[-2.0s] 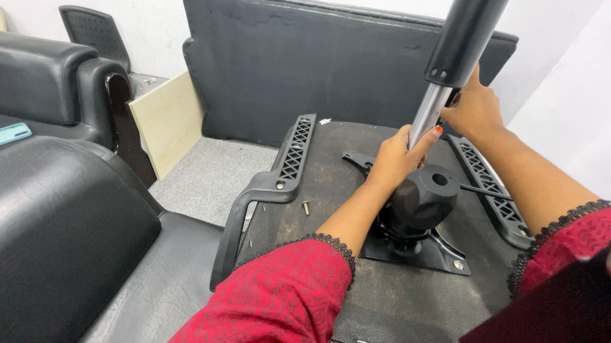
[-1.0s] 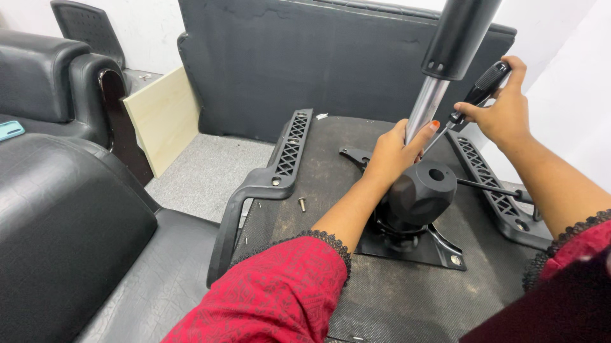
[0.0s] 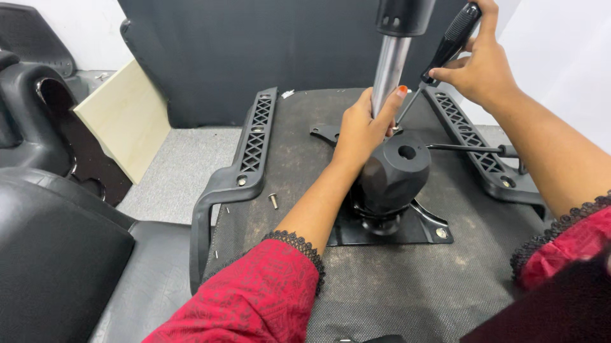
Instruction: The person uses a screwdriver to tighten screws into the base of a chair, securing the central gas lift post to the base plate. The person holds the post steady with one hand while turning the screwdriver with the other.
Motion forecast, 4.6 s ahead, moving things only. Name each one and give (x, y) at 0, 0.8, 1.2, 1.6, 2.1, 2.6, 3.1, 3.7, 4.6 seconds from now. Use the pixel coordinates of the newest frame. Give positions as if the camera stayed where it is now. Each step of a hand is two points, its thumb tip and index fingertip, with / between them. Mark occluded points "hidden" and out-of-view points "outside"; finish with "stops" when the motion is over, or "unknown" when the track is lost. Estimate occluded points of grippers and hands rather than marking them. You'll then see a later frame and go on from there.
black-handled screwdriver: (440, 61) (442, 59) (437, 59) (437, 61) (424, 57) (424, 49) (437, 52) (425, 48) (434, 52)
right hand: (435, 74)/(475, 10) (438, 68)/(471, 6) (428, 67)/(462, 6) (430, 66)/(466, 6) (419, 64)/outside (414, 53)/outside (424, 62)/outside (408, 60)/outside (424, 65)/(456, 1)

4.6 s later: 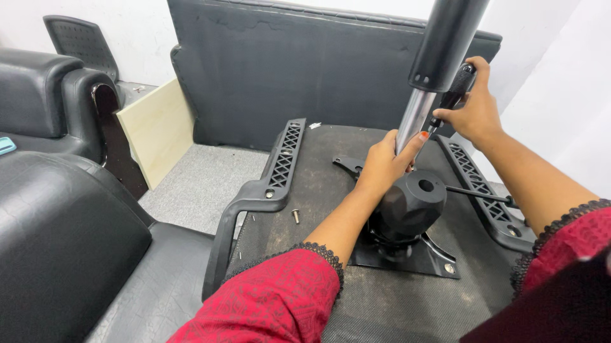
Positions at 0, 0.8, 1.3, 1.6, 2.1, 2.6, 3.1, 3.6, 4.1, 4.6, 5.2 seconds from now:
black-handled screwdriver: (447, 105) (461, 114) (450, 107) (439, 107) (446, 110) (437, 107) (449, 111) (435, 103) (439, 106) (446, 106) (479, 116)
right hand: (437, 115)/(467, 66) (477, 86)/(500, 70) (447, 110)/(468, 60) (434, 113)/(457, 63) (435, 112)/(472, 68) (428, 112)/(456, 51) (437, 114)/(477, 64) (421, 109)/(461, 50) (431, 115)/(456, 56) (434, 116)/(470, 65) (475, 113)/(539, 96)

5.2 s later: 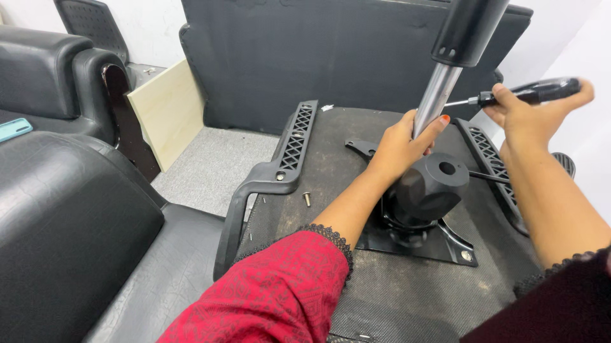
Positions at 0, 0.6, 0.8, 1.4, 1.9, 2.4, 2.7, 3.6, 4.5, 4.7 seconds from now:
black-handled screwdriver: (501, 96) (453, 129) (450, 134) (449, 138) (448, 137) (449, 138) (464, 126) (454, 137) (450, 140) (448, 141)
left hand: (446, 122)/(435, 124) (384, 152)/(367, 146) (335, 176)/(318, 160) (315, 181)/(319, 177) (315, 184)/(319, 181) (341, 145)/(340, 138) (343, 146)/(346, 148) (388, 149)/(371, 168) (348, 126)/(348, 136) (354, 122)/(361, 118)
right hand: (497, 93)/(570, 74) (445, 126)/(497, 110) (447, 131)/(498, 117) (446, 136)/(495, 123) (447, 136)/(495, 124) (446, 134)/(499, 123) (475, 122)/(518, 122) (453, 127)/(501, 130) (453, 129)/(496, 133) (452, 130)/(495, 133)

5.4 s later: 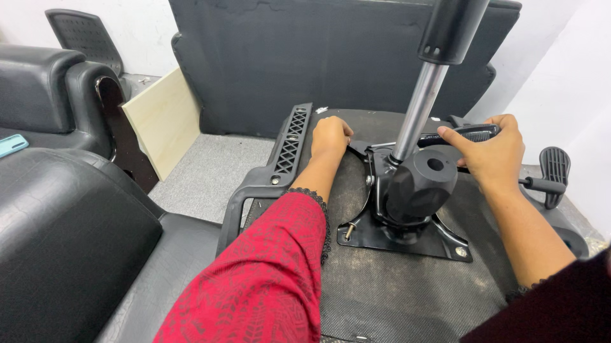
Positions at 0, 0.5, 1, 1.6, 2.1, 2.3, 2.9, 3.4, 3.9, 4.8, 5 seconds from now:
left hand: (349, 137)/(353, 129) (351, 135)/(355, 127) (352, 130)/(350, 125) (354, 135)/(346, 140) (355, 138)/(346, 138) (351, 136)/(350, 133) (353, 134)/(345, 138) (352, 136)/(344, 139) (357, 138)/(341, 133) (352, 134)/(347, 138) (352, 134)/(347, 138)

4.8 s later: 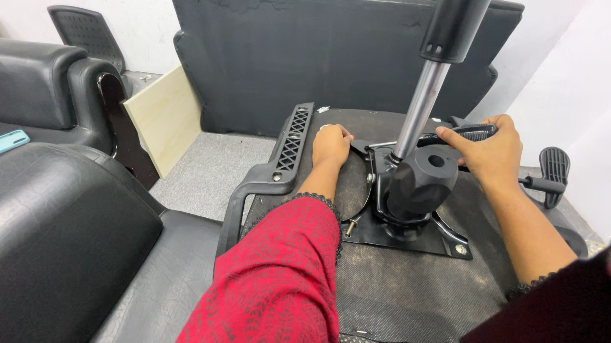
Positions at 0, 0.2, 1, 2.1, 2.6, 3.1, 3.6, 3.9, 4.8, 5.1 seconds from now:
black-handled screwdriver: (438, 138) (438, 137) (438, 136) (438, 139) (441, 138) (446, 110) (399, 86) (390, 82) (377, 79) (379, 83)
left hand: (356, 131)/(350, 135) (356, 131)/(350, 135) (353, 132)/(349, 132) (360, 134)/(343, 126) (359, 130)/(352, 121) (392, 139)/(392, 142) (391, 141)/(383, 125) (391, 145)/(388, 124) (392, 147)/(394, 134) (394, 147)/(397, 139)
right hand: (440, 130)/(478, 131) (441, 129)/(477, 130) (440, 130)/(479, 129) (440, 132)/(476, 131) (445, 131)/(482, 129) (447, 108)/(492, 88) (409, 78)/(454, 43) (395, 73)/(415, 59) (383, 59)/(407, 21) (390, 57)/(406, 29)

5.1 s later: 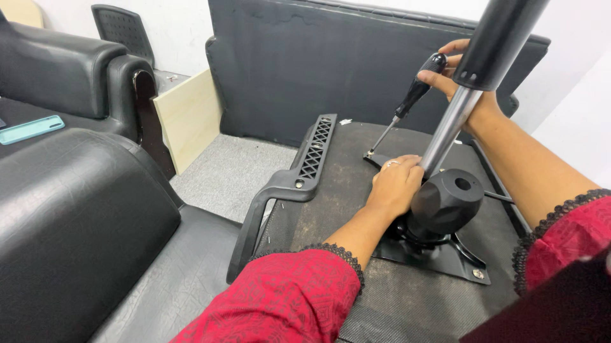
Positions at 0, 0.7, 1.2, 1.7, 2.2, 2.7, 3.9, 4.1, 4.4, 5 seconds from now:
left hand: (417, 167)/(420, 159) (417, 168)/(420, 163) (419, 168)/(422, 165) (419, 169)/(421, 167) (419, 168)/(422, 167) (419, 170)/(422, 168) (419, 170)/(422, 170) stops
right hand: (422, 79)/(441, 54) (427, 67)/(437, 50) (436, 72)/(443, 53) (436, 73)/(452, 56) (424, 79)/(436, 60) (420, 77)/(429, 53) (419, 67)/(424, 52) (420, 70)/(427, 55) (424, 62)/(421, 47) (415, 83)/(431, 54)

